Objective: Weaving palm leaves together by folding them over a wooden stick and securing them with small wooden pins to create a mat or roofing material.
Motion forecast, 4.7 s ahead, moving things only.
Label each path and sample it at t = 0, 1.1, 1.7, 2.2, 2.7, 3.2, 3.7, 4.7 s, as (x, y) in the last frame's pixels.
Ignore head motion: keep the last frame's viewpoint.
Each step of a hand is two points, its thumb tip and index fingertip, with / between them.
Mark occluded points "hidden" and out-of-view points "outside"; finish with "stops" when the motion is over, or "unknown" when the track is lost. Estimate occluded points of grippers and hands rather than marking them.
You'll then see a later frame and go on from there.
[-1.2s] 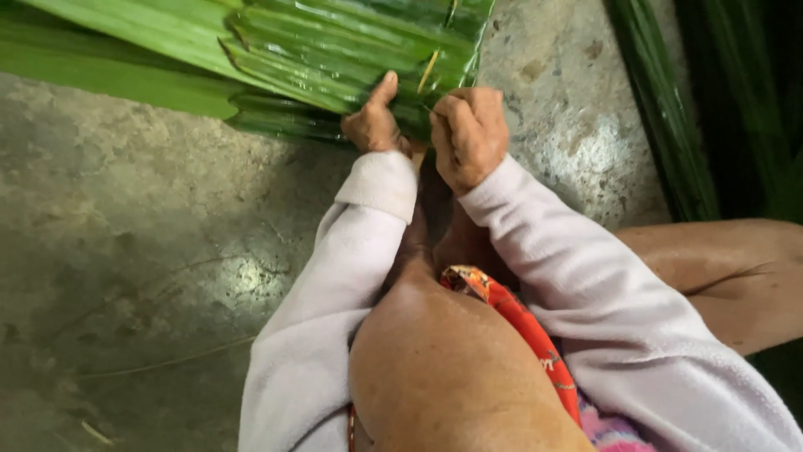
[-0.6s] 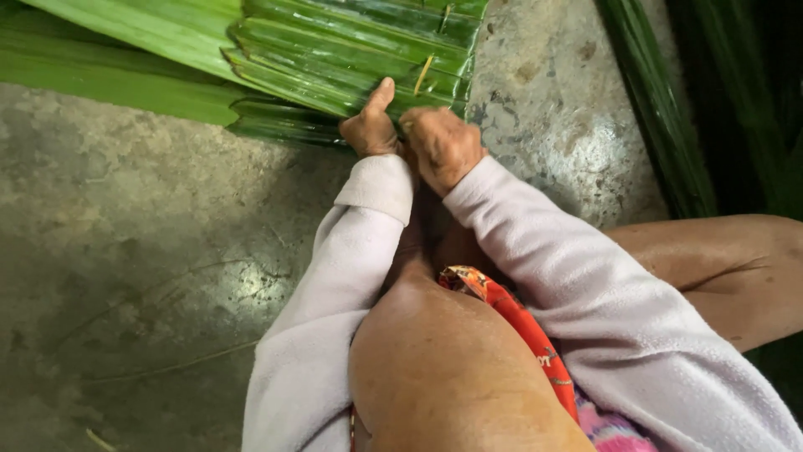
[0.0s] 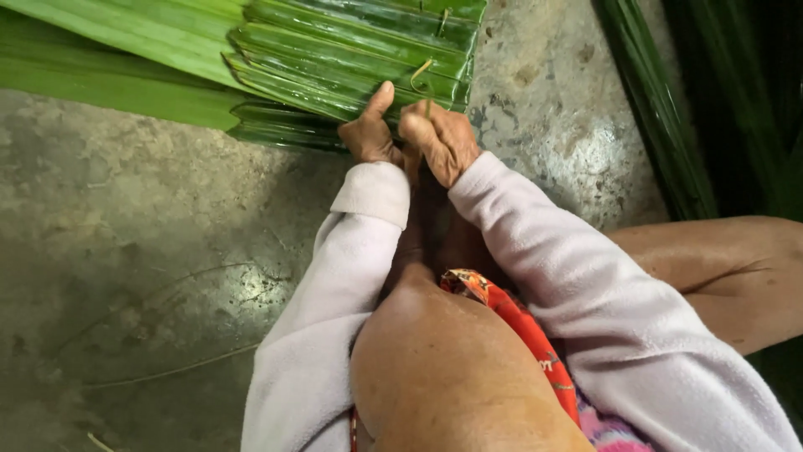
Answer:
folded palm leaf panel on a wooden stick: (345, 59) (342, 56) (341, 56) (341, 63) (341, 67) (339, 69) (340, 70) (323, 25)
thin green wooden pin strip: (422, 85) (415, 115) (444, 84) (442, 108) (421, 93) (420, 103) (407, 108) (367, 97)
left hand: (379, 87)/(384, 95) (377, 80)/(376, 87) (378, 81)/(379, 87) (375, 90)/(380, 93) (378, 88)/(374, 101) (379, 92)/(381, 94) (378, 93)/(365, 107) (374, 81)/(377, 86)
right hand: (407, 118)/(405, 130) (409, 143)/(404, 199) (432, 105)/(403, 124) (429, 66)/(424, 19) (427, 78)/(413, 56) (401, 69)/(394, 57) (388, 71)/(382, 66) (369, 77)/(367, 67)

